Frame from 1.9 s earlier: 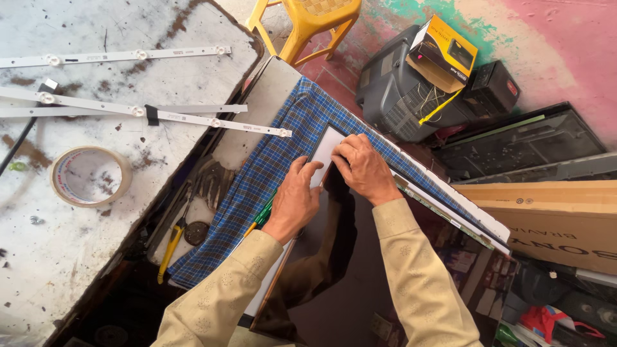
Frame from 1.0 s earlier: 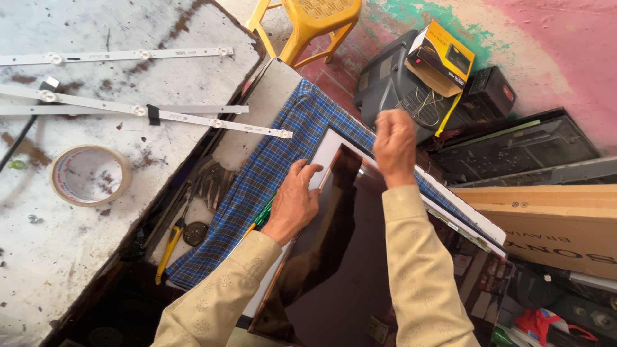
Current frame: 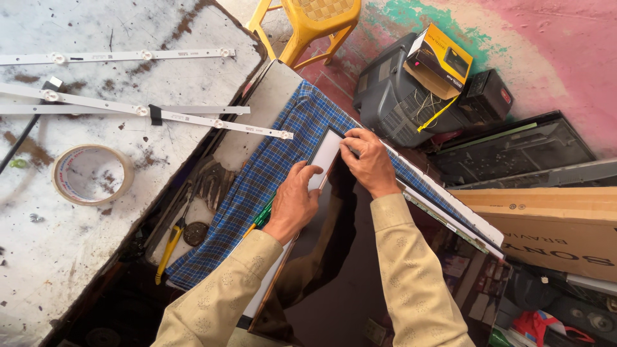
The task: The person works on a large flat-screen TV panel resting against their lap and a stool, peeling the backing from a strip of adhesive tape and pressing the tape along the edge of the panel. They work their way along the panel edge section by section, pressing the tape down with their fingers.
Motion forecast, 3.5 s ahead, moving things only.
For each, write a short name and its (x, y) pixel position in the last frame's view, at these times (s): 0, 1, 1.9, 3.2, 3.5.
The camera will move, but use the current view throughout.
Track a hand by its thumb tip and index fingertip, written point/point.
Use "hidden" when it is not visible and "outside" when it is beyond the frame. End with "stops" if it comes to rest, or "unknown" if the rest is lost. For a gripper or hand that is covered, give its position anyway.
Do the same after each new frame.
right hand: (333, 138)/(335, 132) (339, 139)/(337, 134) (331, 137)/(337, 137) (355, 117)/(359, 118) (390, 109)/(399, 109)

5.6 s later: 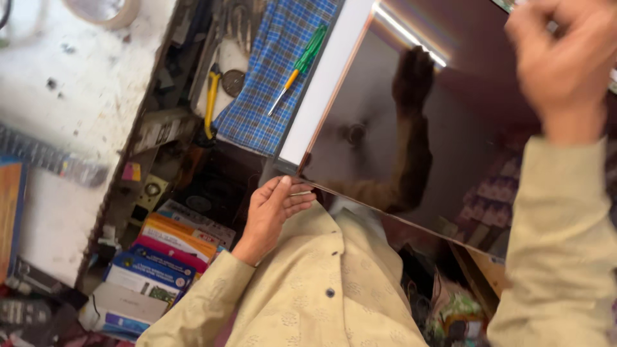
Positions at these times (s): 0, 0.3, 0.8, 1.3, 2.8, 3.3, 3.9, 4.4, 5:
left hand: (289, 172)/(305, 175) (289, 178)/(303, 181) (294, 179)/(301, 180) (284, 185)/(293, 179) (293, 199)/(300, 185) (280, 190)/(291, 184) (281, 191)/(291, 182) (285, 192)/(292, 180) (288, 193)/(294, 180)

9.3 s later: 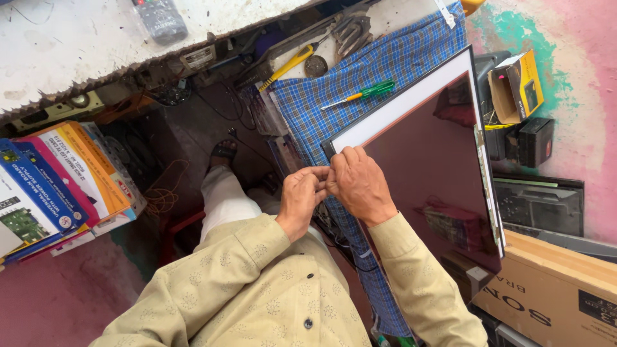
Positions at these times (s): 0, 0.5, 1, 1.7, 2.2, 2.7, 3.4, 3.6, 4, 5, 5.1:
thin adhesive tape strip: hidden (337, 173) (343, 178) (346, 187) (348, 185) (356, 197) (362, 198) (360, 198) (369, 209) (377, 217) (379, 221)
left hand: (315, 181)/(332, 171) (319, 177)/(332, 169) (334, 180)/(341, 173) (346, 193)/(346, 191) (339, 195)/(344, 179) (351, 197)/(355, 188) (356, 214)/(362, 203) (345, 205)/(350, 191) (363, 209)/(369, 200) (367, 217)/(373, 203) (370, 215)/(374, 205)
right hand: (332, 171)/(338, 169) (339, 176)/(346, 175) (345, 182)/(353, 179) (345, 190)/(348, 174) (352, 192)/(357, 188) (359, 208)/(364, 198) (359, 201)/(365, 196) (364, 207)/(370, 205) (369, 223)/(378, 214) (378, 231)/(385, 228) (381, 236)/(389, 234)

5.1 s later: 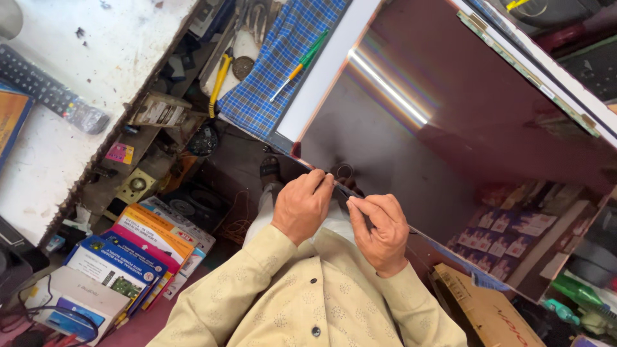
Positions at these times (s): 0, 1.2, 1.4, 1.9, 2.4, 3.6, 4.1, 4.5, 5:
thin adhesive tape strip: (341, 189) (353, 194) (357, 201) (339, 191) (341, 186) (359, 215) (364, 215) (368, 218) (376, 218)
left hand: (333, 185)/(331, 174) (348, 200)/(342, 185) (345, 195)/(344, 186) (347, 204)/(345, 195) (334, 194)/(332, 176) (350, 232)/(340, 220) (362, 222)/(357, 212) (372, 235)/(367, 223) (372, 216)/(365, 208)
right hand: (349, 203)/(353, 198) (363, 207)/(367, 203) (370, 215)/(372, 208) (340, 194)/(338, 178) (349, 200)/(351, 192) (372, 213)/(373, 209) (377, 218)/(372, 196) (366, 211)/(360, 201) (384, 228)/(384, 220)

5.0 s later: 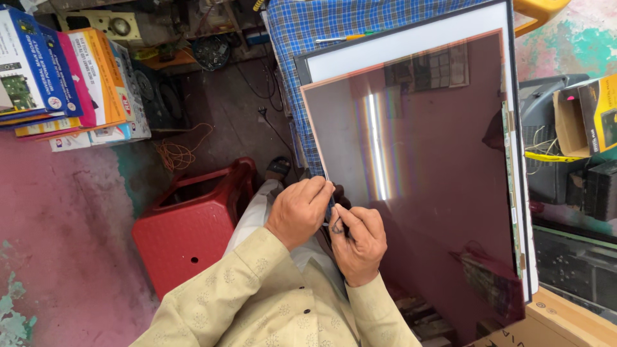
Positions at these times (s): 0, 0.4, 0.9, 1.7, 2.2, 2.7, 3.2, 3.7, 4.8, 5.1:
thin adhesive tape strip: (333, 198) (334, 201) (332, 199) (337, 212) (337, 210) (343, 223) (330, 226) (319, 216) (307, 211) (289, 214)
left hand: (330, 195)/(331, 182) (332, 213)/(335, 200) (318, 213)/(323, 189) (337, 229)/(340, 217) (327, 221)/(330, 202) (338, 234)/(343, 222) (324, 235)/(328, 223) (311, 224)/(312, 216) (296, 200)/(293, 201) (274, 200)/(270, 202)
right hand: (333, 211)/(340, 203) (330, 201)/(336, 181) (336, 209)/(341, 203) (330, 207)/(338, 190) (339, 219)/(343, 213) (342, 229)/(351, 210) (330, 199)/(335, 191) (327, 193)/(336, 195) (318, 217)/(327, 220) (297, 229)/(304, 226)

